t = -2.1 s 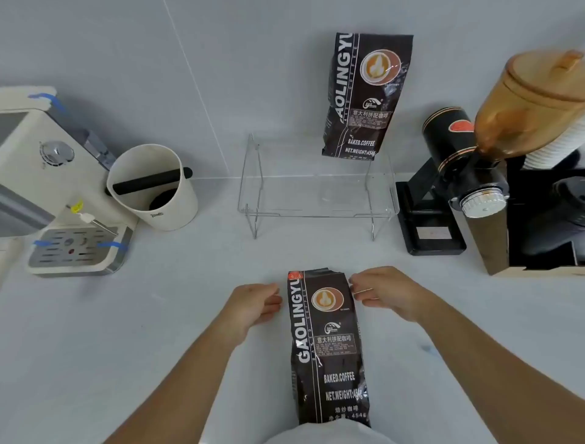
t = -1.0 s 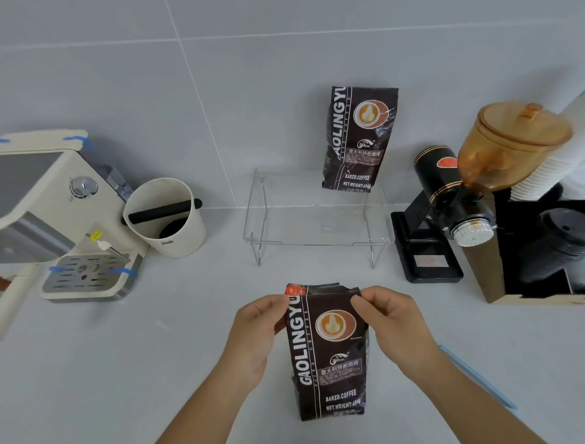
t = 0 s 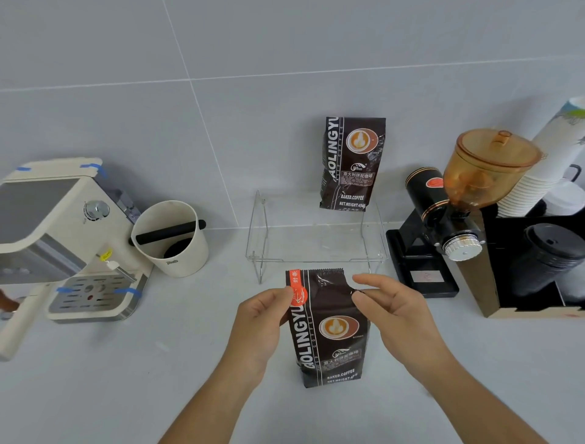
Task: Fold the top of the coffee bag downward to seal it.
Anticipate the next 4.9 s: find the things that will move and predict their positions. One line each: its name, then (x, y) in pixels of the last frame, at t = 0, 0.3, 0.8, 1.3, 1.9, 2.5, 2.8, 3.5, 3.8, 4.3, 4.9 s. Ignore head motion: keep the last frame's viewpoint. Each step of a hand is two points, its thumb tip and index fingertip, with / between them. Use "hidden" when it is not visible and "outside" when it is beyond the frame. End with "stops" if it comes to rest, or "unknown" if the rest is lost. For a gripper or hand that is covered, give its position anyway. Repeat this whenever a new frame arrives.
dark brown coffee bag: (329, 331) (330, 333) (329, 339) (329, 349) (328, 350) (326, 350) (326, 353) (329, 357) (331, 358) (334, 355) (341, 360)
left hand: (291, 288)/(306, 297) (292, 282)/(305, 298) (298, 294)/(289, 279) (301, 309)/(307, 298) (300, 307)/(304, 316) (297, 304)/(307, 303) (304, 310)/(308, 310) (301, 331)/(307, 333) (319, 324)/(321, 325) (315, 323)/(320, 326) (304, 331)/(318, 331)
right hand: (354, 294)/(350, 278) (343, 289)/(345, 277) (343, 298)/(335, 286) (337, 306)/(330, 300) (338, 304)/(330, 310) (331, 305)/(325, 300) (330, 326)/(322, 308) (354, 322)/(342, 322) (353, 322)/(341, 319) (363, 318)/(352, 316) (378, 331)/(369, 321)

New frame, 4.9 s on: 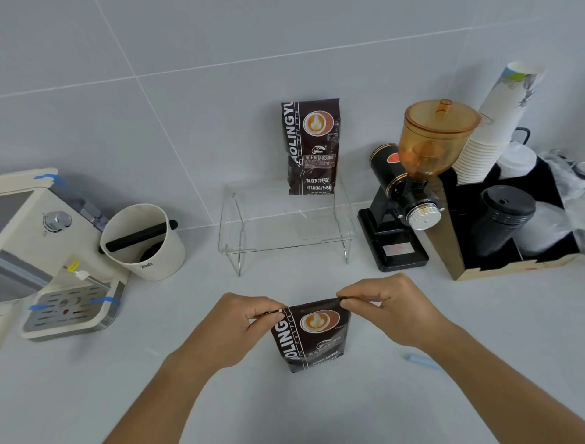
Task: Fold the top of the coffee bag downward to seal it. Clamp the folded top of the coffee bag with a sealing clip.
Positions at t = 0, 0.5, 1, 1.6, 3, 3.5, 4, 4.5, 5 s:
light blue sealing clip: (423, 362) (423, 362) (437, 348) (408, 303) (283, 303) (276, 302) (290, 304) (280, 304) (281, 305)
left hand: (276, 313)/(289, 311) (269, 315)/(280, 309) (269, 317)/(284, 313) (271, 309)/(289, 308) (276, 307)/(272, 273) (271, 306)/(275, 289) (270, 304)/(274, 288) (271, 308)/(268, 300) (273, 304)/(271, 300)
right hand: (344, 302)/(335, 295) (443, 334)/(437, 325) (454, 350)/(461, 362) (419, 304)/(422, 315) (305, 281)/(296, 283) (302, 281)/(291, 282) (344, 302)/(328, 278) (330, 302)/(317, 278) (328, 302)/(317, 283)

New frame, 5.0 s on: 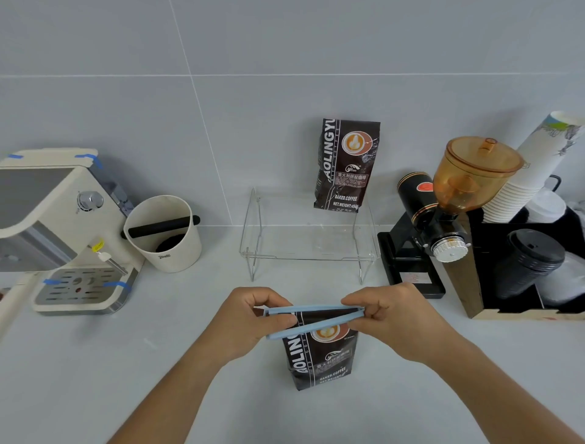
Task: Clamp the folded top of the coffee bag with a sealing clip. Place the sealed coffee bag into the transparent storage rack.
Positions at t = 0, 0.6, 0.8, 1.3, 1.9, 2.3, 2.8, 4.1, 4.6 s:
dark brown coffee bag: (321, 349) (319, 352) (320, 352) (322, 354) (323, 353) (320, 351) (318, 338) (284, 156) (281, 165)
light blue sealing clip: (314, 318) (313, 318) (313, 318) (318, 321) (316, 322) (316, 322) (311, 304) (275, 104) (274, 124)
left hand: (294, 315)/(293, 311) (278, 330)/(286, 308) (278, 328)/(288, 311) (277, 327)/(287, 316) (294, 349)/(295, 322) (307, 378)/(300, 332) (298, 365)/(293, 325) (265, 168)/(266, 149) (271, 176)/(268, 160)
right hand: (350, 321)/(341, 300) (350, 321)/(342, 304) (348, 324)/(342, 305) (348, 329)/(346, 312) (349, 347)/(339, 310) (348, 366)/(335, 324) (342, 354)/(334, 325) (299, 179)/(293, 157) (295, 183)/(290, 162)

